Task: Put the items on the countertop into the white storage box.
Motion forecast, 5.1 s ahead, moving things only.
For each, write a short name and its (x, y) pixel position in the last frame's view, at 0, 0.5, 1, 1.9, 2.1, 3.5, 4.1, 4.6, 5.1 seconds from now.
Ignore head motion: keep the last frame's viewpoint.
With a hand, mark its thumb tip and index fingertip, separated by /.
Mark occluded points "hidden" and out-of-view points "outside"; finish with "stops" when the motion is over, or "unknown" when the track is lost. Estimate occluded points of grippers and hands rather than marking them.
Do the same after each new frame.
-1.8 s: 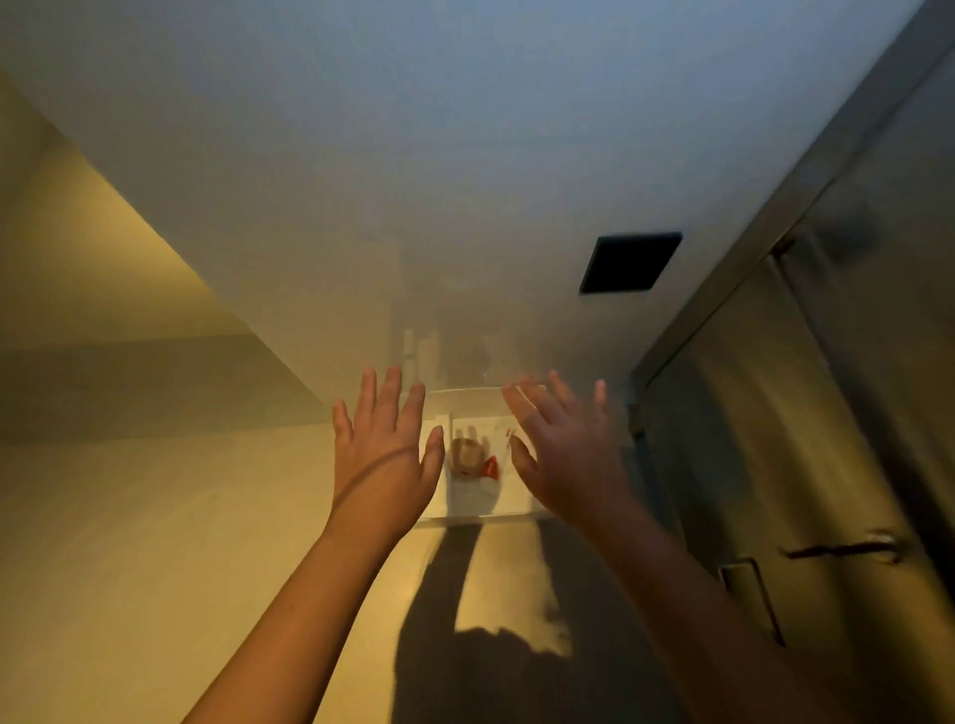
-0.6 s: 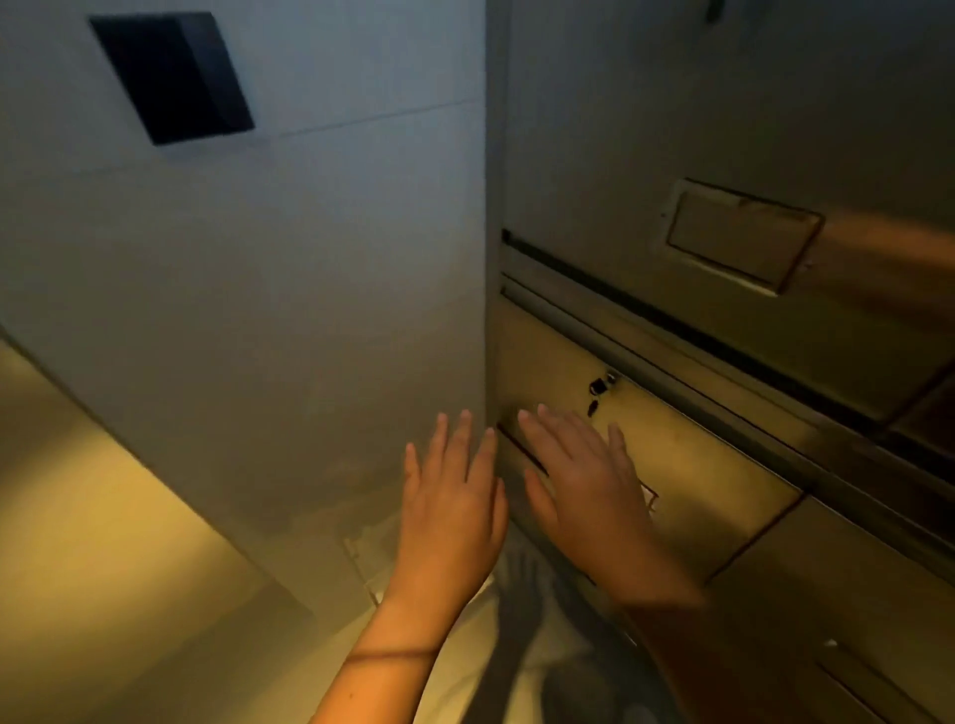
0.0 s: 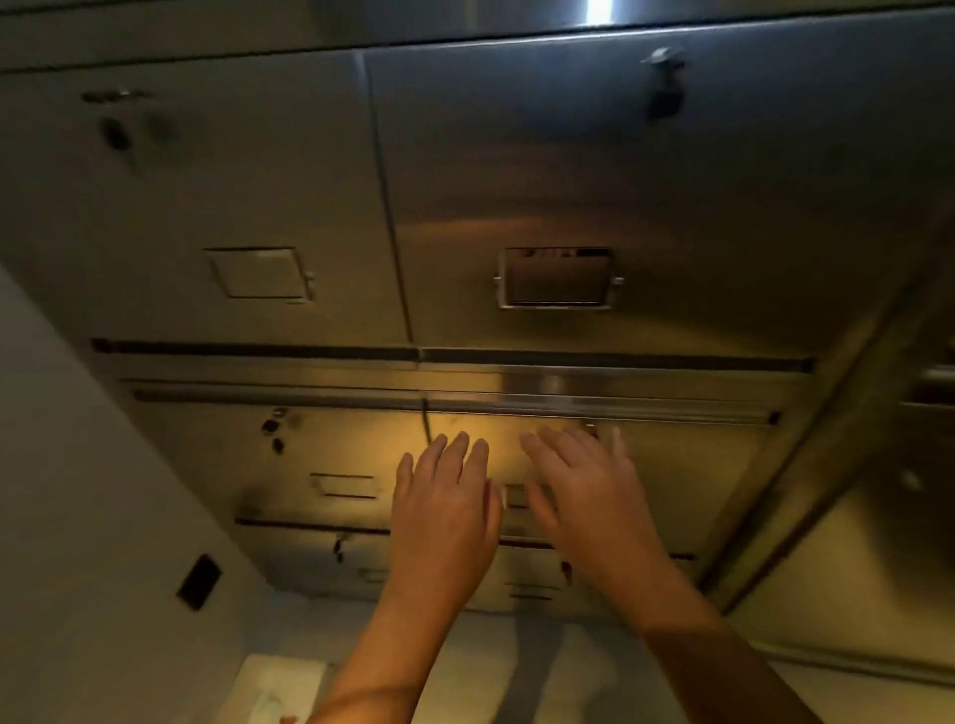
long brown paper packet: hidden (939, 322) (939, 322) (939, 322) (939, 322) (948, 327) (954, 336) (936, 343) (942, 342)
left hand: (487, 504)/(478, 456) outside outside outside outside outside outside outside outside
right hand: (529, 491)/(525, 441) outside outside outside outside outside outside stops

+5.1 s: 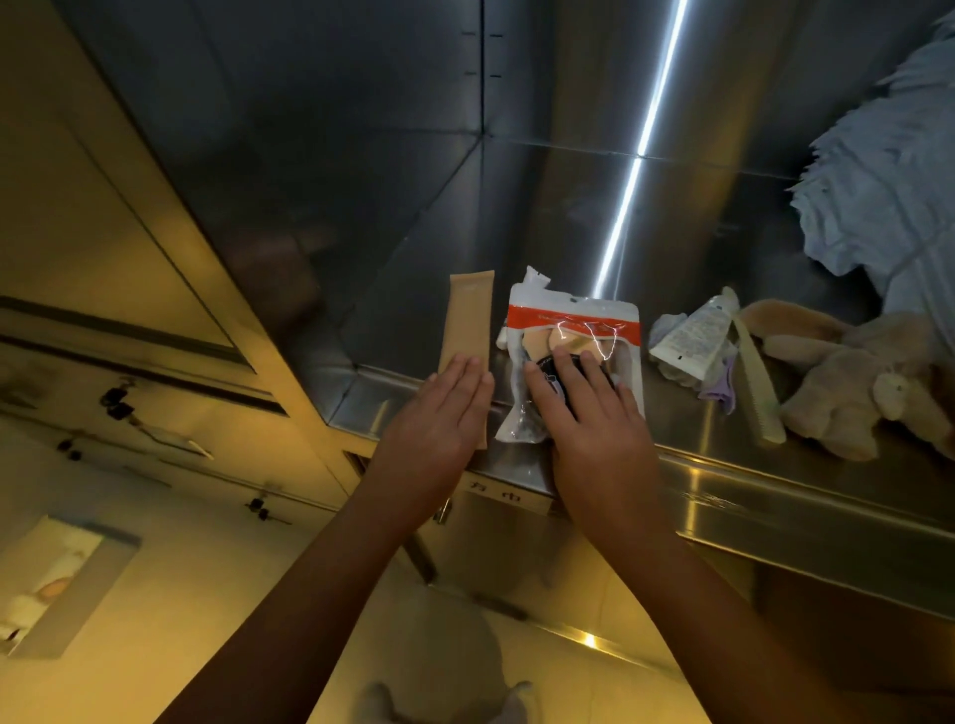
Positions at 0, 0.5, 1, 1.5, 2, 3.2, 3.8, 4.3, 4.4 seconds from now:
long brown paper packet: (467, 346) (440, 375) (295, 560) outside outside outside outside outside outside
red and white pouch of makeup puffs: (571, 367) (562, 403) (466, 562) (99, 695) outside outside outside outside outside
left hand: (448, 457)/(470, 387) (433, 479)/(455, 414) (324, 647)/(352, 569) outside outside outside outside outside outside
right hand: (536, 445)/(543, 371) (536, 472)/(535, 409) (443, 631)/(440, 559) outside/(97, 695) outside outside outside outside outside

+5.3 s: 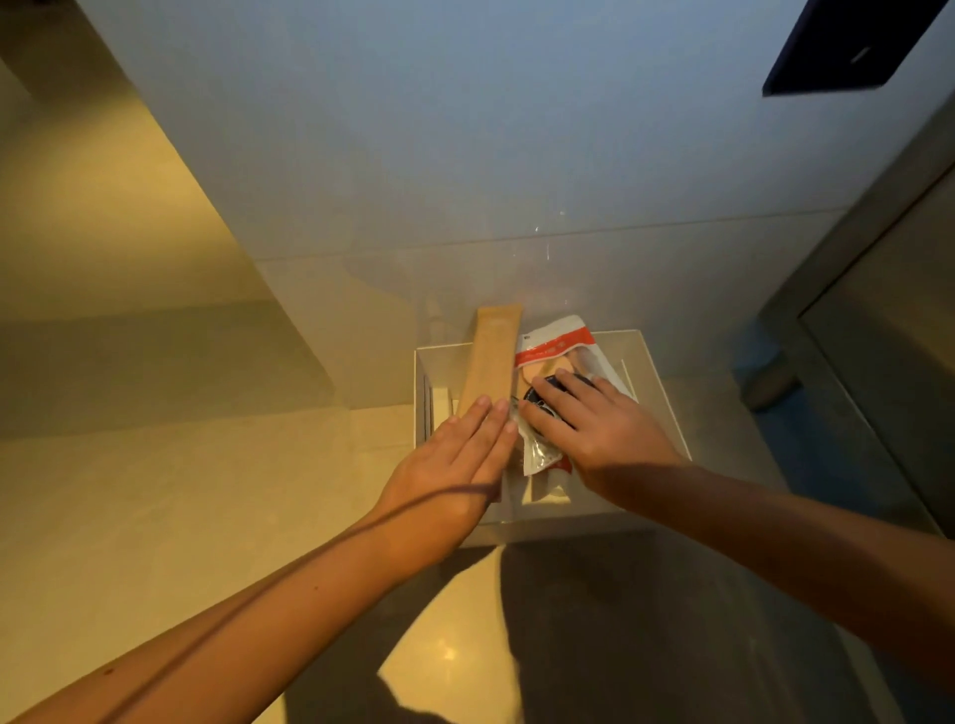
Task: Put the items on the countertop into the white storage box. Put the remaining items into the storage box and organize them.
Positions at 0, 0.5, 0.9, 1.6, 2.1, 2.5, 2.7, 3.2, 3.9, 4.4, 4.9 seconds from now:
long brown paper packet: (489, 382) (484, 411) (476, 417) (477, 425) (481, 469) stops
red and white pouch of makeup puffs: (564, 388) (558, 416) (555, 428) (542, 445) stops
left hand: (474, 481)/(497, 420) (453, 491)/(484, 438) (465, 462)/(498, 409) (522, 504)/(496, 427) (527, 489)/(503, 419) (466, 456)/(473, 404) (478, 402)/(479, 343) unknown
right hand: (562, 455)/(535, 403) (570, 470)/(544, 419) (551, 461)/(525, 411) (552, 472)/(524, 433) (548, 492)/(529, 442) (544, 431)/(533, 393) (544, 378)/(543, 330) unknown

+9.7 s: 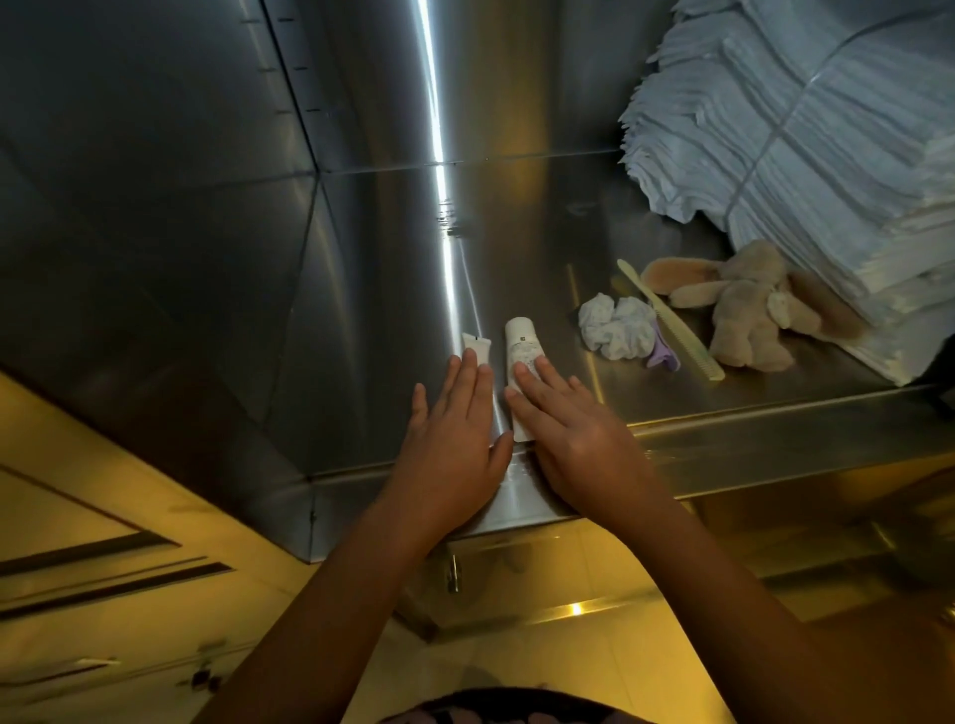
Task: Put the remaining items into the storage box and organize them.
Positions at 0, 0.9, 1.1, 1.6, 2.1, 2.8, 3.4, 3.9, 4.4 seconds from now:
slim white tube: (476, 352) (475, 389) (461, 397) (415, 480) outside outside outside hidden outside
wide white tube with printed text: (522, 358) (538, 369) (537, 375) (502, 475) outside outside outside outside outside
left hand: (513, 419)/(485, 346) (516, 475)/(490, 401) (497, 496)/(474, 413) (429, 629)/(427, 524) outside outside outside unknown
right hand: (532, 449)/(519, 394) (537, 484)/(509, 415) (539, 491)/(510, 421) (521, 598)/(470, 545) outside outside outside outside outside

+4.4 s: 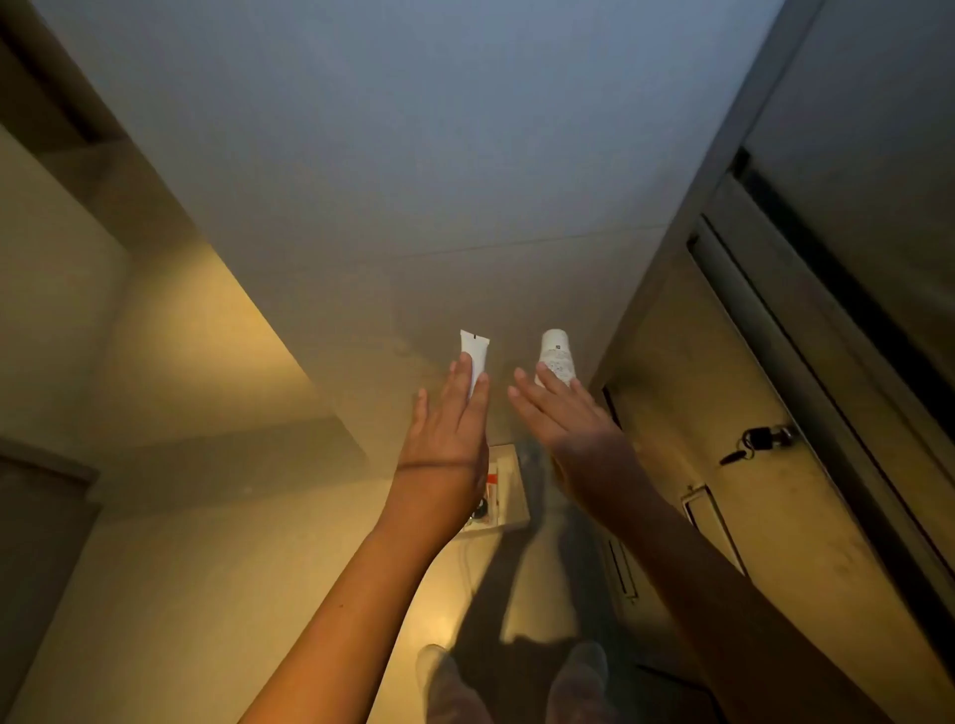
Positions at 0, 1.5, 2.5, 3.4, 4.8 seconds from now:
slim white tube: (473, 358) (478, 455) (462, 472) hidden hidden
wide white tube with printed text: (555, 363) (502, 456) (493, 479) hidden hidden
left hand: (471, 439)/(479, 378) (482, 480)/(480, 459) (467, 498)/(466, 471) (476, 495)/(464, 472) (516, 386)/(500, 348)
right hand: (539, 450)/(517, 390) (503, 491)/(489, 472) (491, 503)/(475, 485) (489, 506)/(482, 483) (534, 385)/(537, 341)

